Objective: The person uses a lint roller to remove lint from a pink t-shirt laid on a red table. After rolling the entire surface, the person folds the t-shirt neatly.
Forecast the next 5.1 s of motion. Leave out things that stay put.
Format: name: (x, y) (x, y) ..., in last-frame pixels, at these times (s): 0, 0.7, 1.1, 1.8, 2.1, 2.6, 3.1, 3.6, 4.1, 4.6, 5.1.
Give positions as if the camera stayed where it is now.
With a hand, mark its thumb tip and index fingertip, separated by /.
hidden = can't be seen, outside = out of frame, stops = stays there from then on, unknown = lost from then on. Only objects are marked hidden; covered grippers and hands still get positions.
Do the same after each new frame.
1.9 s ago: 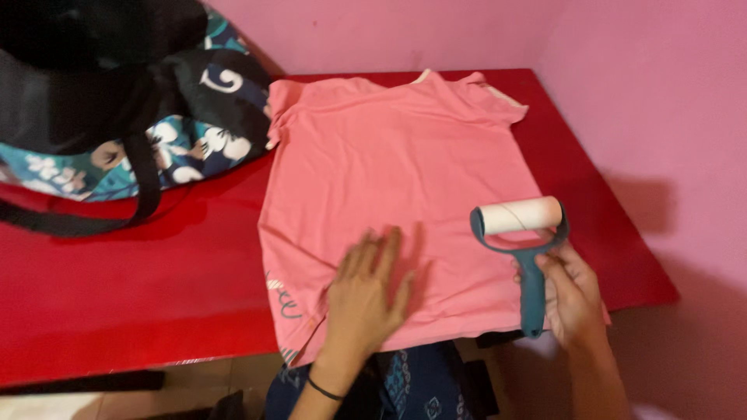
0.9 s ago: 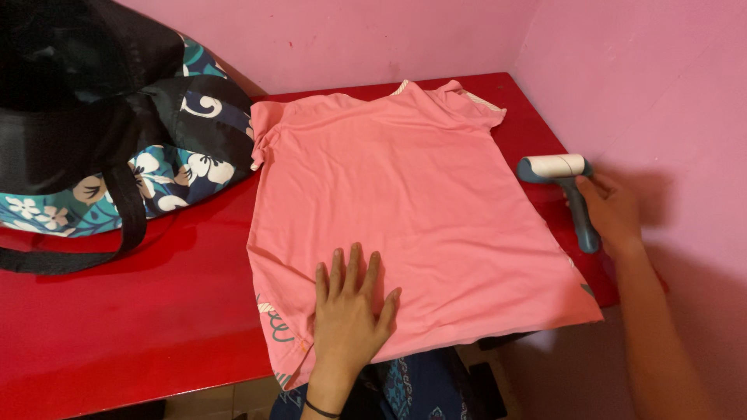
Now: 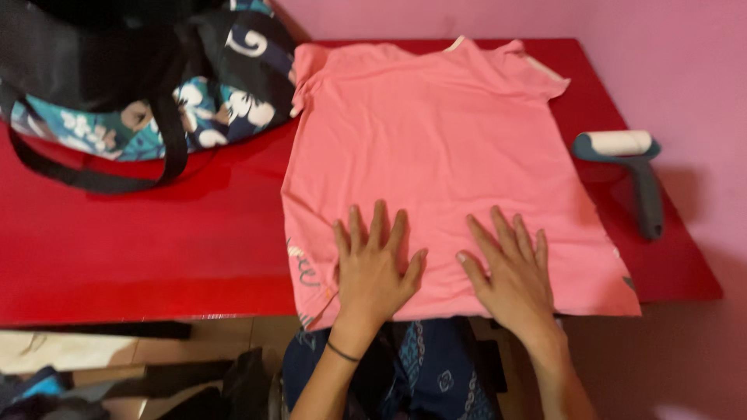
blue-handled lint roller: (630, 162) (630, 162) (630, 162) (630, 162) (630, 162) (596, 137) (273, 180) (156, 235) (155, 228) stops
pink t-shirt: (439, 181) (439, 179) (433, 193) (426, 194) (422, 203) (421, 212) (404, 229) (404, 229) (395, 228) (423, 228) (424, 223)
left hand: (422, 252)/(399, 210) (396, 235)/(364, 208) (433, 315)/(394, 267) (392, 258)/(341, 212) (384, 291)/(355, 262) (339, 241)/(308, 204) (351, 282)/(303, 250) (351, 283)/(302, 250) (320, 262)/(300, 236) (336, 259)/(303, 216) (368, 180)/(354, 150)
right hand: (461, 257)/(473, 217) (454, 249)/(466, 210) (479, 271)/(473, 248) (500, 229)/(495, 189) (536, 192)/(543, 165) (607, 145)/(598, 124) (307, 186)/(274, 177) (183, 239)/(147, 236) (440, 231)/(446, 191) (540, 229)/(543, 200) (530, 188)/(530, 151)

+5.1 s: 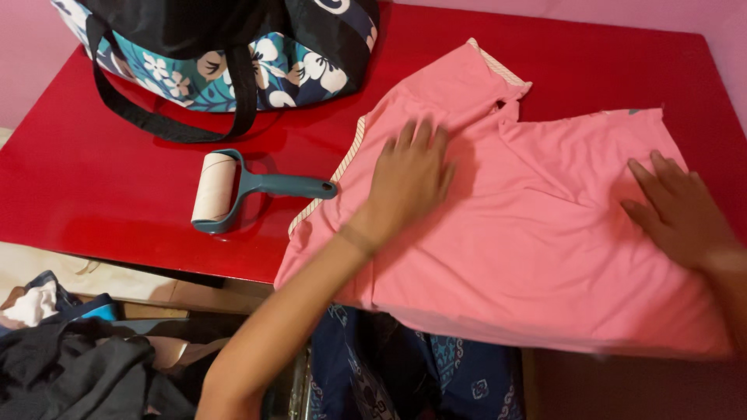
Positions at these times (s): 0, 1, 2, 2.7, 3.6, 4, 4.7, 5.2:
pink t-shirt: (496, 222) (504, 210) (535, 208) (539, 206) (533, 204) (533, 204) (533, 204) (545, 222)
left hand: (449, 168)/(440, 133) (419, 130)/(402, 92) (373, 189)/(360, 148) (405, 244)/(377, 188) (513, 279)/(498, 223) (514, 278)/(498, 222) (513, 279)/(497, 222) (492, 364)/(525, 305)
right hand: (630, 204)/(639, 161) (636, 182)/(674, 154) (656, 269)/(683, 238) (668, 264)/(709, 239) (575, 280)/(583, 243) (547, 301)/(547, 283) (529, 312)/(521, 278) (573, 341)/(559, 289)

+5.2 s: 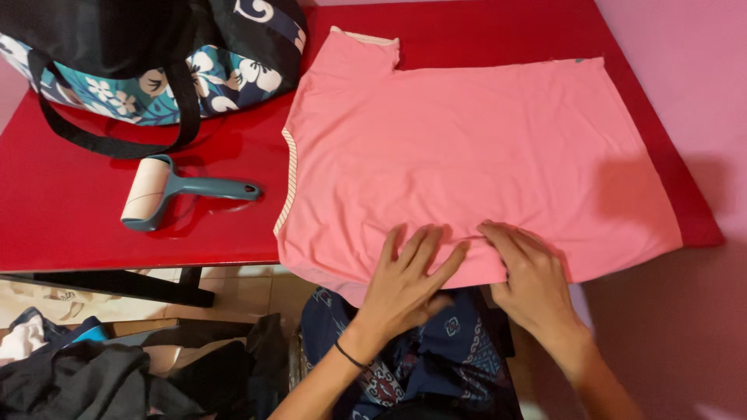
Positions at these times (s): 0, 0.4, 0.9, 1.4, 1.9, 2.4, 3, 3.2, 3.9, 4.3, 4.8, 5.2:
pink t-shirt: (461, 169) (468, 171) (460, 173) (465, 180) (469, 162) (470, 161) (470, 159) (470, 156) stops
left hand: (444, 305)/(460, 244) (373, 299)/(379, 256) (325, 305)/(321, 266) (319, 314)/(318, 285) (303, 194)/(292, 171) (319, 243)/(322, 230) (319, 128)/(312, 112) (320, 163)/(294, 141) (330, 151)/(309, 120) (317, 127)/(308, 116) (347, 187)/(317, 151) (356, 198)/(331, 156)
right hand: (505, 267)/(484, 224) (522, 276)/(494, 229) (547, 284)/(524, 231) (578, 292)/(590, 247) (573, 237)/(597, 196) (634, 258)/(630, 222) (659, 148)/(691, 129) (653, 172)/(681, 144) (645, 163)/(649, 152) (646, 163)/(650, 154) (648, 163)/(652, 158) (662, 170)/(677, 146)

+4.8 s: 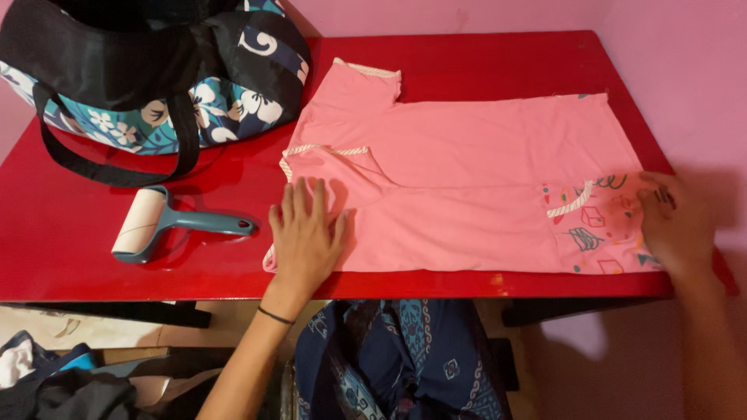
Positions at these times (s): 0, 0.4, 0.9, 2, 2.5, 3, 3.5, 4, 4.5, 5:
pink t-shirt: (459, 182) (462, 184) (462, 184) (442, 194) (445, 193) (447, 197) (434, 195) (427, 195) (432, 193) (433, 192)
left hand: (345, 215)/(316, 179) (353, 225)/(329, 183) (372, 239)/(350, 191) (287, 166)/(281, 165) (292, 174)/(273, 141) (291, 160)/(279, 161) (276, 245)/(267, 241) (262, 268)/(251, 267) (268, 259)/(247, 255) (253, 257)/(237, 239)
right hand: (648, 193)/(652, 187) (661, 202)/(676, 178) (565, 236)/(575, 196) (352, 173)/(346, 155) (366, 156)/(370, 149) (367, 150)/(372, 141) (335, 194)/(327, 187) (314, 243)/(296, 224) (313, 242)/(296, 222) (309, 237)/(288, 210)

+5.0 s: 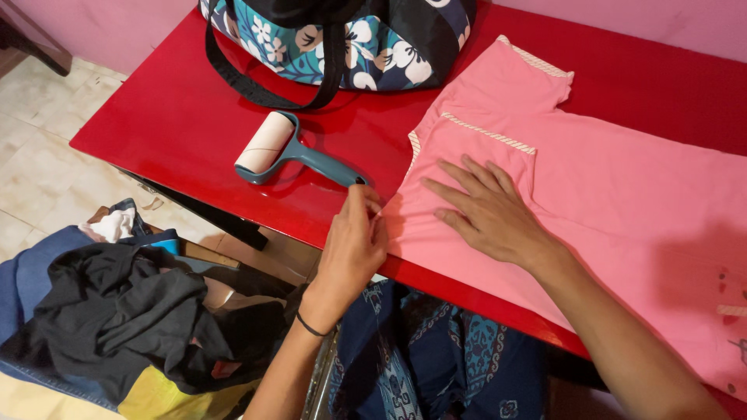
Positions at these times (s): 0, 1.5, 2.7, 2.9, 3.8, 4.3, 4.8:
pink t-shirt: (588, 218) (592, 225) (604, 233) stops
left hand: (381, 219)/(374, 196) (413, 190)/(413, 176) (442, 230)/(445, 185) (442, 218)/(445, 177) (474, 239)/(464, 182) (500, 180)/(490, 137) (529, 124)/(527, 103)
right hand: (438, 218)/(425, 181) (435, 291)/(416, 262) (438, 293)/(430, 272) (447, 285)/(438, 270) (679, 298)/(728, 268) (738, 231)/outside (744, 192)/outside

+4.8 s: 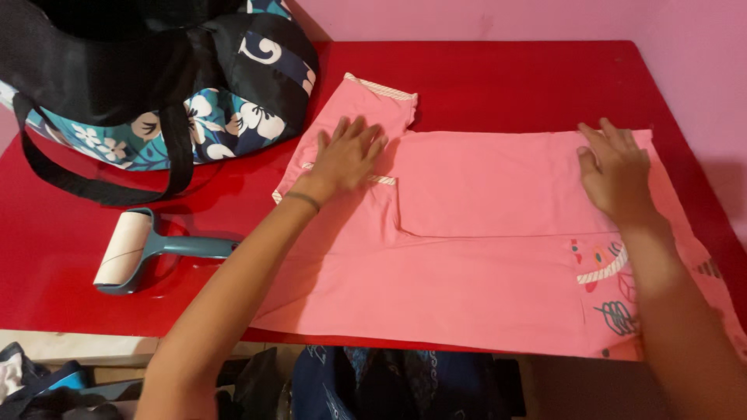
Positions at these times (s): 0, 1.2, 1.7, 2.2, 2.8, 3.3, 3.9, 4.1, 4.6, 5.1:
pink t-shirt: (481, 230) (481, 230) (471, 235) (471, 238) (467, 238) (468, 241) (467, 239) stops
left hand: (385, 145)/(380, 124) (315, 206)/(297, 171) (305, 214)/(291, 173) (302, 210)/(289, 177) (309, 239)/(307, 200) (314, 237)/(311, 198) (348, 291)/(354, 264) (322, 307)/(333, 263) (287, 282)/(281, 241) (286, 286)/(281, 265)
right hand: (578, 153)/(580, 129) (471, 191)/(457, 177) (381, 189)/(369, 177) (384, 200)/(365, 169) (377, 214)/(362, 178) (383, 216)/(374, 206) (386, 245)/(374, 230) (381, 273)/(355, 252) (374, 270)/(348, 265) (384, 290)/(360, 266)

